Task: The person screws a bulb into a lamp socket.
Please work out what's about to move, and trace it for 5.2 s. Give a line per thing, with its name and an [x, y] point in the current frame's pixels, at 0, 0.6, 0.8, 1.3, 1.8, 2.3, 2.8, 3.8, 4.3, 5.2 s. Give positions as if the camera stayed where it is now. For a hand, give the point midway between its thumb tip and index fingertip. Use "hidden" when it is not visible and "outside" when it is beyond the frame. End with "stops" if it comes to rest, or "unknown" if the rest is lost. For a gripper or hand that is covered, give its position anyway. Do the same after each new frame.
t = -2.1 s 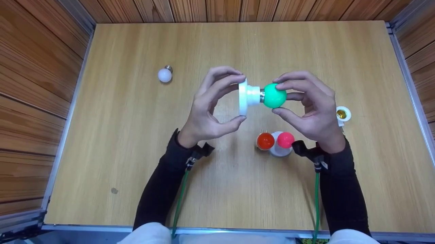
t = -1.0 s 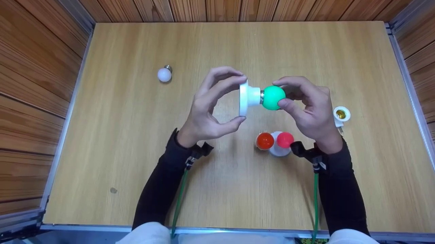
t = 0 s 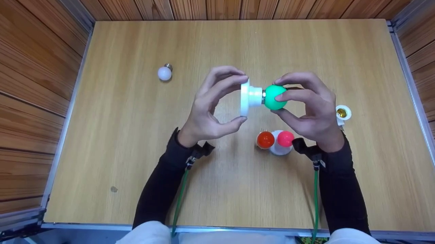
left hand: [249, 98] [250, 98] [251, 99] [250, 99] [248, 99] [249, 99] [250, 99] [250, 98] [245, 89] [248, 91]
right hand: [280, 103] [281, 97] [282, 95] [288, 90] [281, 105] [282, 107] [280, 102] [277, 99] [277, 100] [272, 103]

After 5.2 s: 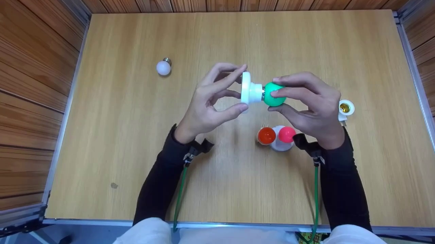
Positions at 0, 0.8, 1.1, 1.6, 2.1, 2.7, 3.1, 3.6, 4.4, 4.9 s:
green light bulb: [273, 94] [275, 90] [277, 89] [272, 91] [254, 96] [247, 117] [247, 129] [242, 131] stops
white round-base lamp socket: [250, 91] [250, 89] [249, 92] [248, 99] [235, 106] [234, 123] [235, 133] [238, 137] stops
white plug-in socket adapter: [346, 109] [346, 109] [346, 109] [346, 109] [346, 109] [346, 109] [349, 112] [345, 110] [342, 109] [329, 119]
left hand: [249, 87] [249, 87] [249, 89] [254, 100] [240, 106] [238, 125] [239, 135] [242, 133] [208, 98] [172, 70]
right hand: [274, 98] [277, 95] [280, 92] [277, 94] [317, 90] [338, 99] [340, 106] [337, 111] [337, 111] [323, 120]

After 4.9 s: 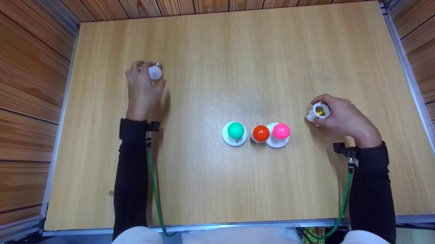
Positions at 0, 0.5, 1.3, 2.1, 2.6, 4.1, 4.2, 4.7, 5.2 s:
white light bulb: [155, 72] [157, 72] [169, 73] [211, 62] [229, 65] [239, 72] [238, 71] [243, 76] [241, 78]
white plug-in socket adapter: [318, 113] [303, 130] [294, 120] [273, 70] [263, 63] [260, 63] [260, 60] [264, 65] [268, 70]
left hand: [163, 74] [161, 74] [175, 72] [219, 60] [234, 64] [244, 74] [243, 74] [248, 78] [250, 78]
right hand: [317, 114] [302, 136] [294, 126] [282, 72] [279, 69] [271, 73] [270, 72] [271, 75] [270, 77]

